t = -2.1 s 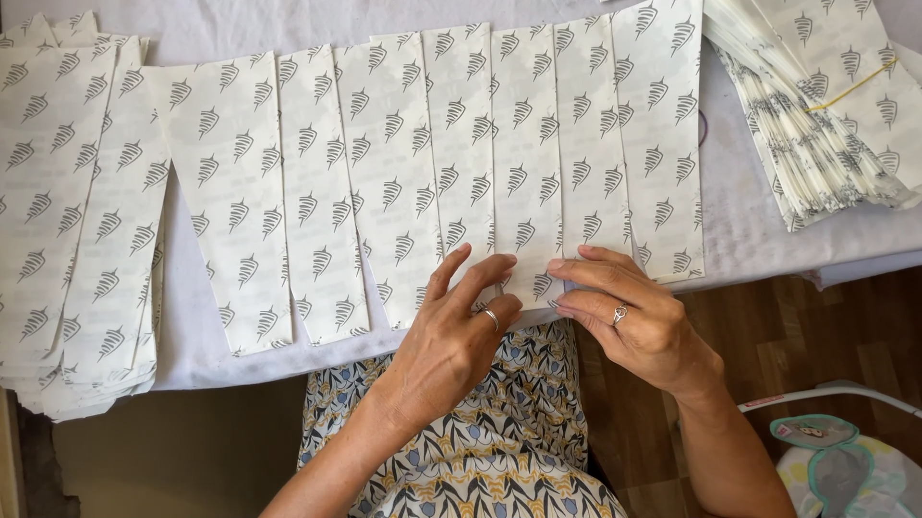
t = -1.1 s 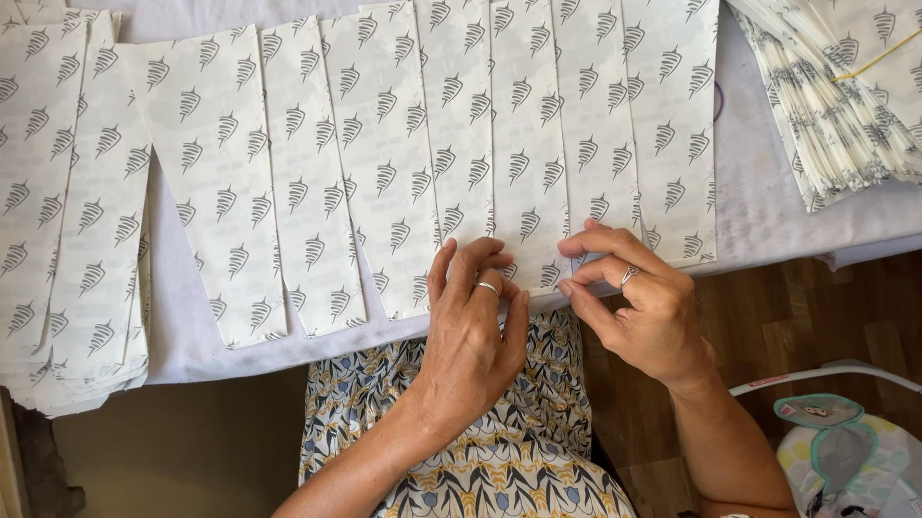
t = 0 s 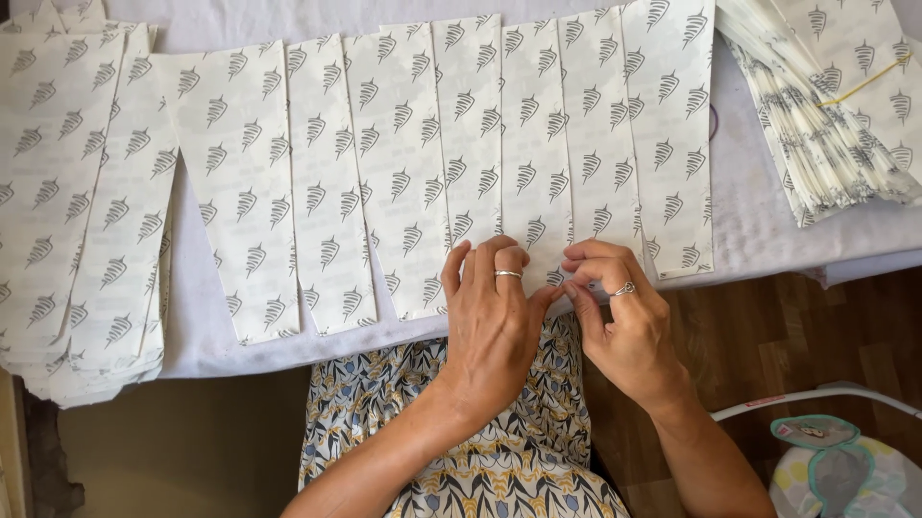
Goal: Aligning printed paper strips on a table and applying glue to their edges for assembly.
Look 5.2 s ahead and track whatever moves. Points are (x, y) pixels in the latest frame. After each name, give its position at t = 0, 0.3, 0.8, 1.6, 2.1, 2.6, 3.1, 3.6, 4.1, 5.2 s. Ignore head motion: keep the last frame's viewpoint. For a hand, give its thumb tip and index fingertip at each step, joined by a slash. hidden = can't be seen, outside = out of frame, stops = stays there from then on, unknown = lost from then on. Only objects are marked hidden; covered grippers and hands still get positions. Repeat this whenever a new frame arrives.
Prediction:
white printed paper strip: (470, 150) (470, 150) (470, 150) (467, 161) stops
left hand: (550, 288)/(527, 270) (526, 289)/(521, 277) (516, 319)/(502, 305) (443, 300)/(450, 290) (438, 307)/(437, 305) (440, 301)/(437, 299) (451, 302)/(443, 304) (453, 314)/(447, 316) (453, 309)/(447, 314) (438, 305)/(455, 283)
right hand: (563, 278)/(574, 285) (563, 273)/(578, 282) (601, 272)/(574, 275) (485, 299)/(480, 286) (488, 292)/(481, 282) (487, 299)/(484, 283) (484, 298)/(488, 300) (490, 312)/(492, 309) (499, 303)/(499, 307) (490, 285)/(496, 284)

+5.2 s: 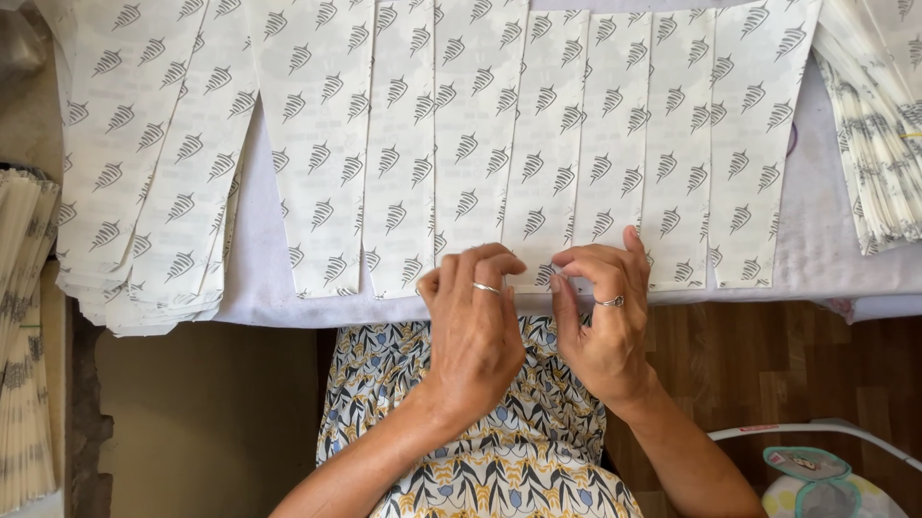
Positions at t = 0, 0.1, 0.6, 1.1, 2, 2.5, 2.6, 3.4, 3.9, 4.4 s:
white printed paper strip: (473, 140) (473, 140) (473, 140) (473, 140) (464, 144) (466, 148) stops
left hand: (498, 288)/(523, 268) (536, 284)/(542, 270) (505, 285)/(517, 279) (447, 290)/(464, 283) (445, 282)/(441, 287) (441, 282)/(430, 295) (442, 278)/(431, 295) (439, 285)/(429, 280) (436, 276)/(442, 272) (443, 278)/(442, 276)
right hand: (554, 275)/(562, 274) (554, 273)/(562, 273) (537, 278)/(558, 264) (513, 284)/(503, 272) (482, 281)/(482, 284) (482, 281)/(491, 284) (483, 278)/(493, 283) (476, 280)/(485, 270) (476, 272)/(473, 268) (463, 272)/(478, 260)

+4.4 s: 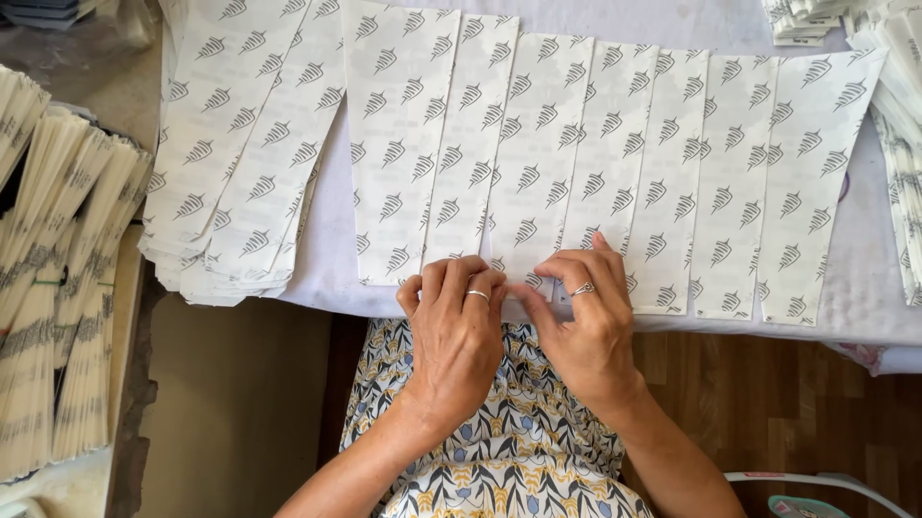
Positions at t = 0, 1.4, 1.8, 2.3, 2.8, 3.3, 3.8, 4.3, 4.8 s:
left hand: (501, 284)/(500, 282) (415, 293)/(417, 286) (413, 294)/(413, 294) (412, 280)/(413, 289) (416, 277)/(412, 281) (414, 272)/(408, 279) (411, 278)/(402, 266) (441, 274)/(405, 252) (412, 272)/(388, 249)
right hand: (520, 281)/(537, 271) (458, 291)/(463, 296) (454, 293)/(461, 295) (454, 283)/(465, 292) (455, 277)/(470, 289) (452, 268)/(467, 278) (422, 275)/(449, 259) (443, 268)/(452, 266) (431, 265)/(450, 260)

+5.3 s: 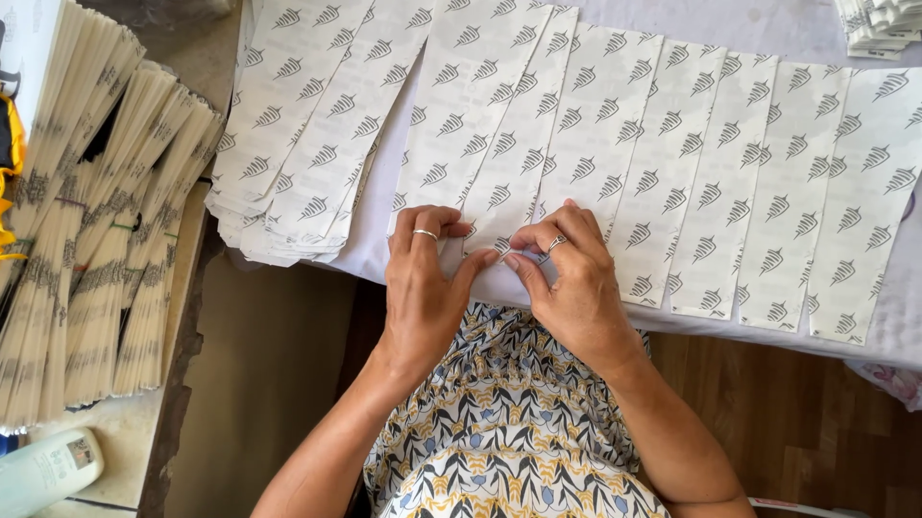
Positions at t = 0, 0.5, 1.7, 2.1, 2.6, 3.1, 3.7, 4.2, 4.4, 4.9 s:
left hand: (496, 251)/(460, 223) (478, 258)/(460, 232) (376, 234)/(389, 213) (379, 229)/(389, 216) (383, 236)/(382, 241) (391, 239)/(380, 241) (392, 241)/(377, 218) (414, 243)/(384, 208) (387, 231)/(373, 205) (397, 230)/(378, 210)
right hand: (507, 252)/(516, 248) (505, 248)/(511, 245) (442, 244)/(437, 232) (417, 253)/(421, 233) (426, 244)/(428, 244) (428, 240)/(439, 255) (412, 235)/(415, 228) (427, 246)/(417, 230) (427, 247)/(420, 232) (437, 245)/(429, 235)

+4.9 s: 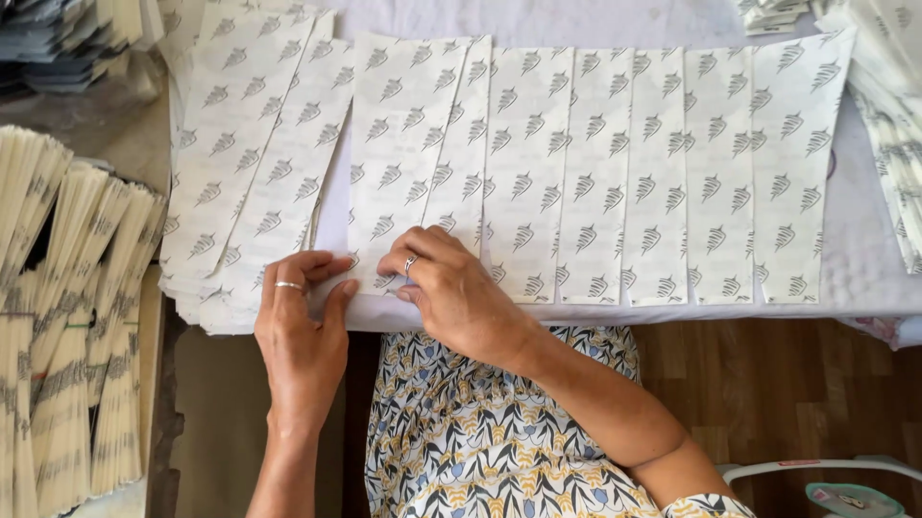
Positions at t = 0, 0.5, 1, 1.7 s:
left hand: (353, 279)/(331, 263) (449, 308)/(439, 301) (402, 307)/(404, 311) (421, 321)/(443, 307)
right hand: (394, 286)/(383, 278) (496, 304)/(497, 298) (545, 305)/(552, 302) (570, 304)/(553, 305)

